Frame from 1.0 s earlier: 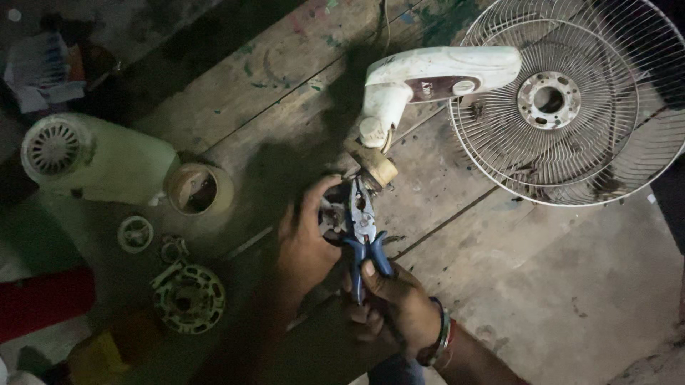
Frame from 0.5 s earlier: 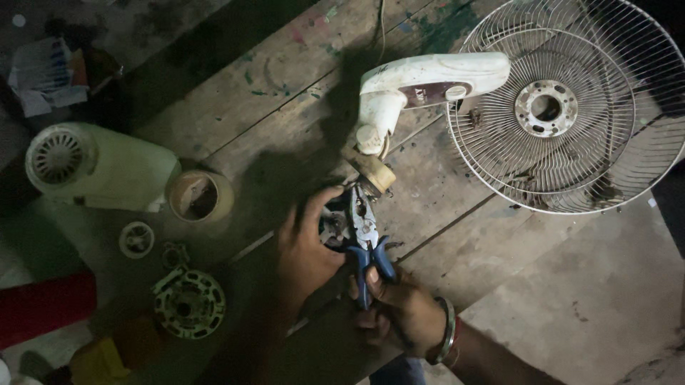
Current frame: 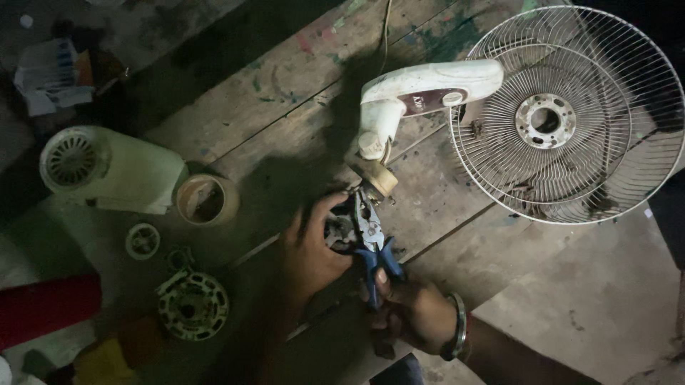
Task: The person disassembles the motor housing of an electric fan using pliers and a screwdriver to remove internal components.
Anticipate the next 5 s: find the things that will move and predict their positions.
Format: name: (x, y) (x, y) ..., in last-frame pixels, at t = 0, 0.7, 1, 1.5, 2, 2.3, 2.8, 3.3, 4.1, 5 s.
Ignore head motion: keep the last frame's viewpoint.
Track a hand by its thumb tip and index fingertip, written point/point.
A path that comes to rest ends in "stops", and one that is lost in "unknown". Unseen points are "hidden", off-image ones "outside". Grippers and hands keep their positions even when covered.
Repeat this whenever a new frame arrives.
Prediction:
black fan motor with metal bracket: (341, 229) (330, 218) (333, 221) (338, 223) (332, 222) (330, 219) (335, 219) (335, 217) (338, 222) (336, 226)
white fan stand with maroon panel: (422, 90) (443, 89) (432, 89) (419, 83) (422, 86) (425, 85) (431, 84) (432, 84) (419, 81) (470, 115)
left hand: (353, 245)/(340, 194) (346, 256)/(319, 180) (350, 254)/(326, 190) (356, 241)/(331, 193) (345, 235)/(331, 191) (343, 230)/(329, 189) (341, 227)/(332, 190) (346, 227)/(331, 186) (380, 239)/(311, 181) (353, 262)/(332, 191)
right hand: (384, 271)/(368, 298) (365, 280)/(351, 280) (365, 278)/(353, 288) (379, 275)/(371, 292) (379, 265)/(371, 290) (384, 266)/(372, 297) (390, 273)/(368, 298) (387, 261)/(371, 290) (392, 258)/(372, 292) (385, 276)/(378, 313)

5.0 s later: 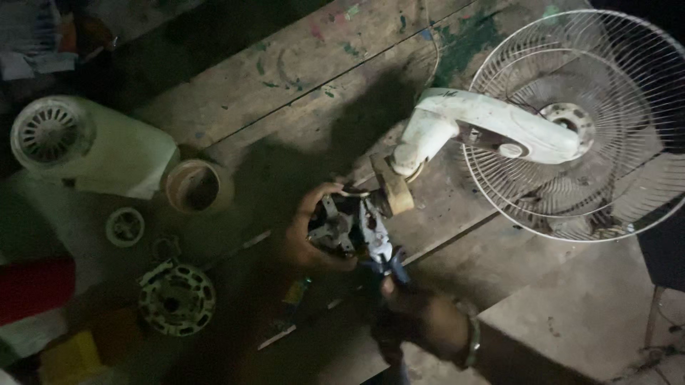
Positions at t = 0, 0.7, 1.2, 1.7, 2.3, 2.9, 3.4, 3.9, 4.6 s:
blue-handled pliers: (381, 251) (398, 235) (371, 243) (374, 242) (377, 233) (384, 231) (392, 221) (406, 234) (434, 248)
black fan motor with metal bracket: (336, 225) (340, 222) (342, 220) (342, 221) (342, 217) (349, 215) (342, 205) (338, 219) (363, 218)
white fan stand with maroon panel: (482, 121) (479, 114) (470, 111) (473, 104) (447, 89) (441, 82) (476, 94) (460, 101) (420, 78)
left hand: (352, 263)/(334, 189) (363, 252)/(334, 180) (364, 243)/(338, 186) (366, 245)/(337, 186) (369, 262)/(331, 185) (377, 238)/(336, 182) (362, 247)/(329, 182) (363, 246)/(325, 181) (395, 231)/(344, 187)
right hand: (387, 279)/(376, 316) (435, 259)/(407, 281) (370, 279)/(337, 290) (373, 273)/(351, 290) (385, 267)/(355, 272) (393, 259)/(374, 285) (412, 246)/(404, 279) (447, 258)/(432, 274) (427, 251)/(446, 235)

